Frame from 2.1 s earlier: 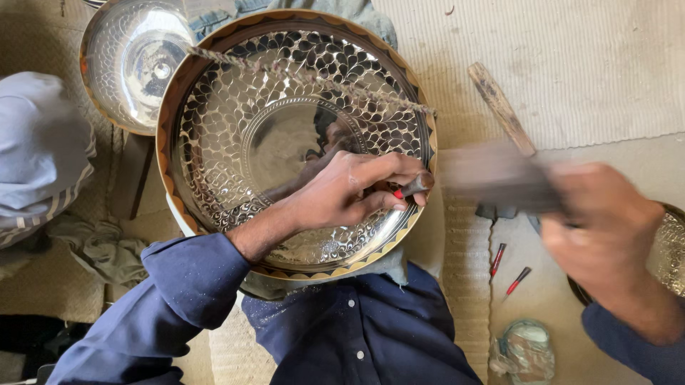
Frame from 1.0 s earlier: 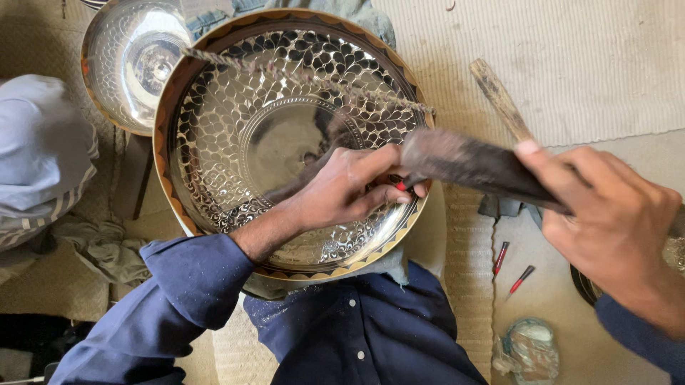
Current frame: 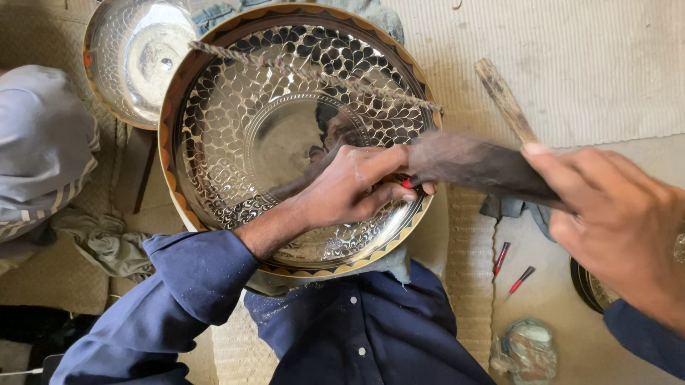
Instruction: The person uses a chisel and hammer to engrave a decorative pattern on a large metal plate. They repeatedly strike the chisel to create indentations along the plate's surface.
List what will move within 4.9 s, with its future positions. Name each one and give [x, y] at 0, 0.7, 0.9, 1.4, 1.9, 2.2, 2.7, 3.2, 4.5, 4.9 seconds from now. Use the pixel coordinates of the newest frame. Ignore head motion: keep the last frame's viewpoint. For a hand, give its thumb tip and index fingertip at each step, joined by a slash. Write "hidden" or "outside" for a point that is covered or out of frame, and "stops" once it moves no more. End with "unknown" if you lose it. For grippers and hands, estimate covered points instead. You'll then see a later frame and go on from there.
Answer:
dark wooden mallet: [519, 179] [513, 178] [529, 208] [610, 257] [517, 210] [588, 207] [524, 205] [583, 199] [525, 157] [525, 150]
steel chisel with red tape: [412, 182] [412, 173] [424, 179] [430, 195] [422, 194] [431, 194] [423, 194] [430, 184] [403, 172] [404, 173]
left hand: [412, 190]/[420, 172] [408, 184]/[428, 154] [410, 195]/[437, 162] [412, 208]/[450, 179] [413, 204]/[435, 184] [414, 208]/[447, 181] [413, 206]/[438, 187] [414, 199]/[446, 170] [394, 189]/[410, 154] [398, 191]/[413, 156]
right hand: [555, 201]/[532, 149] [526, 203]/[541, 148] [463, 225]/[515, 195] [523, 236]/[655, 233] [545, 231]/[550, 197] [535, 233]/[562, 201] [563, 236]/[558, 191] [545, 233]/[597, 183] [527, 188]/[561, 132] [526, 193]/[561, 131]

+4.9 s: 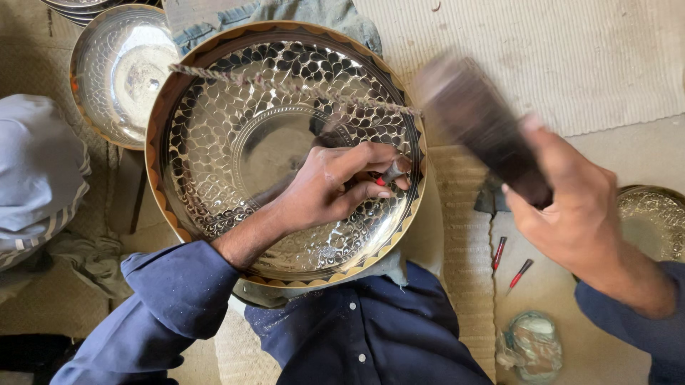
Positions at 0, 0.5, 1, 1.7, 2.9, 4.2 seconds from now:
dark wooden mallet: [503, 144] [506, 151] [482, 228] [546, 226] [551, 178] [492, 196]
steel chisel with red tape: [390, 174] [390, 171] [399, 199] [400, 200] [404, 201] [401, 206]
left hand: [385, 192]/[396, 158] [385, 191]/[396, 153] [392, 221]/[415, 183] [390, 220]/[412, 187] [386, 214]/[406, 188] [390, 217]/[410, 197]
right hand: [510, 186]/[534, 124] [514, 175]/[525, 131] [438, 240]/[474, 217] [508, 240]/[550, 208] [519, 213]/[545, 162] [515, 215]/[508, 168]

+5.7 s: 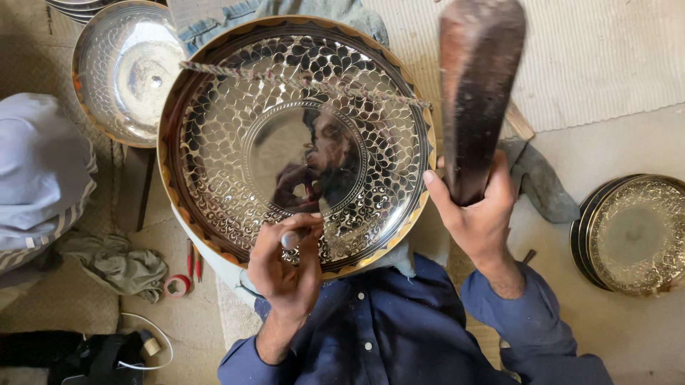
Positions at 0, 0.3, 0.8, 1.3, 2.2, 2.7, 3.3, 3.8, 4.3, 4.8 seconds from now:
dark wooden mallet: [474, 123] [453, 150] [482, 219] [464, 259] [448, 249] [448, 249] [448, 249] [458, 257] [501, 192] [407, 200]
steel chisel with red tape: [293, 237] [264, 241] [221, 221] [151, 263] [153, 266] [163, 261] [191, 255] [258, 229] [271, 230] [276, 229]
left hand: [310, 230]/[292, 221] [287, 221]/[259, 222] [244, 213]/[232, 200] [172, 243]/[129, 263] [173, 255]/[129, 270] [186, 250]/[139, 261] [214, 248]/[173, 243] [278, 241]/[240, 211] [283, 240]/[257, 210] [288, 241]/[261, 213]
right hand: [430, 176]/[461, 160] [416, 201]/[442, 190] [438, 235]/[455, 229] [485, 270]/[467, 237] [316, 334]/[286, 250] [317, 352]/[284, 267] [317, 351]/[285, 300] [482, 264]/[462, 229] [488, 249]/[499, 206] [442, 216]/[391, 188]

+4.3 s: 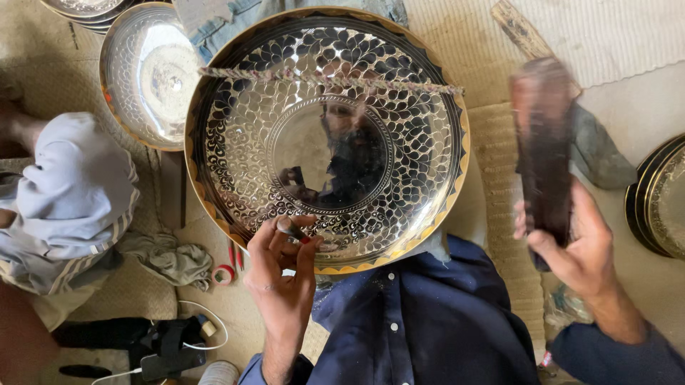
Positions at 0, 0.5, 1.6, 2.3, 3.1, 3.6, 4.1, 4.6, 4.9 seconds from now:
dark wooden mallet: [546, 171] [437, 196] [418, 176] [432, 183] [417, 176] [474, 192] [457, 193] [464, 196] [446, 180]
steel chisel with red tape: [295, 232] [301, 229] [302, 225] [302, 228] [285, 229] [344, 214] [336, 212] stops
left hand: [309, 240]/[279, 213] [315, 240]/[284, 214] [317, 241]/[289, 214] [316, 240]/[285, 212] [308, 236]/[275, 215] [348, 232]/[345, 201] [347, 227]/[333, 195] stops
right hand: [530, 235]/[543, 185] [478, 205]/[418, 183] [464, 193]/[380, 151] [476, 186]/[386, 153] [455, 197]/[401, 146] [493, 206]/[478, 157] [484, 208]/[455, 159] [484, 201]/[441, 166] [488, 198]/[439, 162]

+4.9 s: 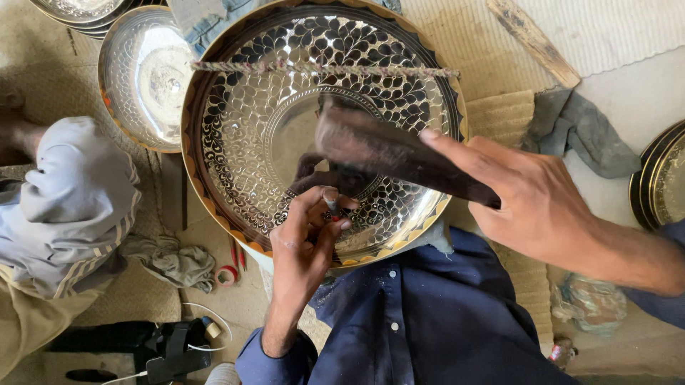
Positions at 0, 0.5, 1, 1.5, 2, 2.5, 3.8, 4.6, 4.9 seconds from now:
dark wooden mallet: [439, 168] [458, 181] [445, 172] [451, 172] [466, 175] [452, 171] [450, 169] [524, 200] [519, 181]
left hand: [343, 220]/[329, 190] [342, 220]/[333, 190] [340, 220]/[333, 190] [340, 216]/[315, 195] [344, 215]/[324, 188] [343, 214]/[320, 188] [341, 214]/[327, 186] [333, 222]/[317, 194] [337, 222]/[332, 196]
right hand: [485, 186]/[431, 150] [484, 187]/[433, 151] [490, 179]/[427, 154] [501, 176]/[442, 147] [487, 175]/[430, 148] [472, 171]/[422, 141] [489, 165]/[419, 149] [464, 209]/[487, 193] [475, 217]/[510, 185]

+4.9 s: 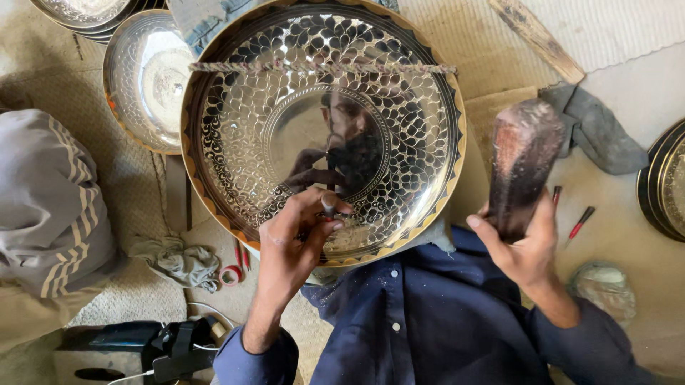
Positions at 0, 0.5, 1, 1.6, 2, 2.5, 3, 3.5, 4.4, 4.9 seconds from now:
dark wooden mallet: [519, 180] [434, 189] [431, 185] [438, 181] [439, 175] [437, 177] [490, 148] [437, 153] [452, 179] [438, 159]
right hand: [475, 217]/[510, 184] [475, 211]/[437, 164] [489, 201]/[432, 172] [488, 195]/[433, 168] [495, 191]/[433, 159] [489, 191]/[451, 145] [485, 182]/[533, 117] [473, 186]/[446, 145] [479, 174]/[434, 147] [483, 177]/[435, 148]

